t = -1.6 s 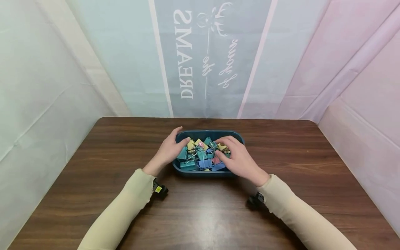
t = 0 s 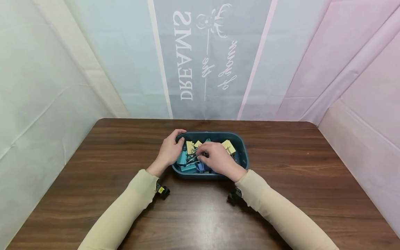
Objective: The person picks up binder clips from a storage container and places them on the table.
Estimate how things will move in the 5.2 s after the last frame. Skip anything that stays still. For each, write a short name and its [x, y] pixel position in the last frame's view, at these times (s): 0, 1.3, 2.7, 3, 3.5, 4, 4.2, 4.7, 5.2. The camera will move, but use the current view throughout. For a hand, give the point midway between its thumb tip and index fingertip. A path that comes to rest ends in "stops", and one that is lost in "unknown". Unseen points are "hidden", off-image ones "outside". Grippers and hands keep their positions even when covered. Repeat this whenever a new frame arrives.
large teal binder clip: [182, 158] [192, 155] [258, 154] [260, 161] stops
right hand: [199, 157] [205, 152] [279, 149] [280, 155] [281, 159] [283, 162] [282, 164] [271, 155] [235, 156]

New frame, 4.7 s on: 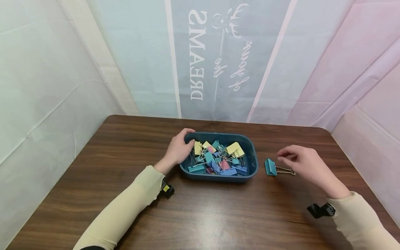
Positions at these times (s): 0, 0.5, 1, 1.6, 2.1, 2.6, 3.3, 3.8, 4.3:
large blue binder clip: [216, 166] [216, 166] [216, 166] [213, 164] [213, 158] [223, 154] [265, 148] [286, 156] [284, 159]
right hand: [283, 159] [245, 158] [218, 166] [210, 168] [213, 161] [226, 154] [271, 146] [289, 155] [286, 160]

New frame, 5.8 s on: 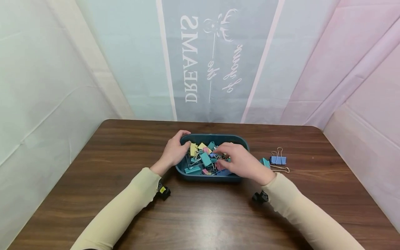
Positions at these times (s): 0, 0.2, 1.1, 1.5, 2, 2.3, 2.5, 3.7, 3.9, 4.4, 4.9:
large teal binder clip: [206, 159] [206, 159] [206, 162] [207, 163] [217, 159] [243, 154] [259, 155] [277, 165] stops
right hand: [218, 158] [211, 161] [206, 167] [206, 165] [218, 161] [244, 157] [260, 158] [279, 166] [274, 159] [221, 162] [198, 171]

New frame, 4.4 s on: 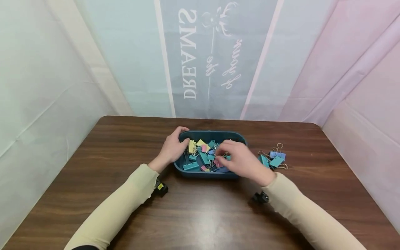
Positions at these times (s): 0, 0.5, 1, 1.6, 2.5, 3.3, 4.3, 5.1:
large teal binder clip: [191, 166] [191, 166] [191, 166] [189, 166] [190, 165] [236, 145] [273, 162] [276, 162]
right hand: [219, 159] [197, 168] [193, 169] [190, 168] [191, 165] [240, 146] [279, 159] [271, 145]

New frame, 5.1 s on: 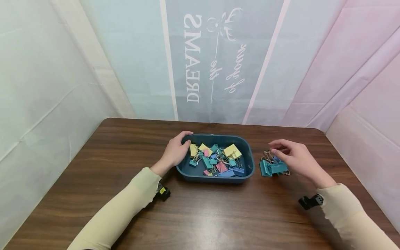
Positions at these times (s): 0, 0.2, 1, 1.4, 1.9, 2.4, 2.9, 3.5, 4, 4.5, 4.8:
yellow binder clip: [194, 150] [194, 150] [194, 150] [193, 152] [193, 153] [192, 157] [191, 162] [201, 156] [231, 143] [260, 149] [269, 155]
right hand: [274, 149] [257, 146] [201, 155] [193, 154] [192, 155] [191, 159] [192, 162] [203, 156] [235, 145] [263, 151] [273, 156]

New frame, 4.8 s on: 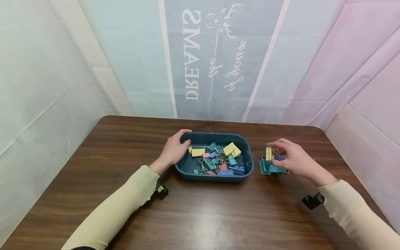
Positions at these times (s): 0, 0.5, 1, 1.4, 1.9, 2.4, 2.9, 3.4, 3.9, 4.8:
small teal binder clip: [196, 172] [196, 172] [196, 172] [196, 172] [196, 172] [196, 172] [195, 171] [195, 170] [201, 158] [265, 140]
right hand: [272, 155] [272, 161] [271, 155] [252, 152] [212, 162] [196, 172] [197, 175] [196, 172] [205, 158] [273, 142]

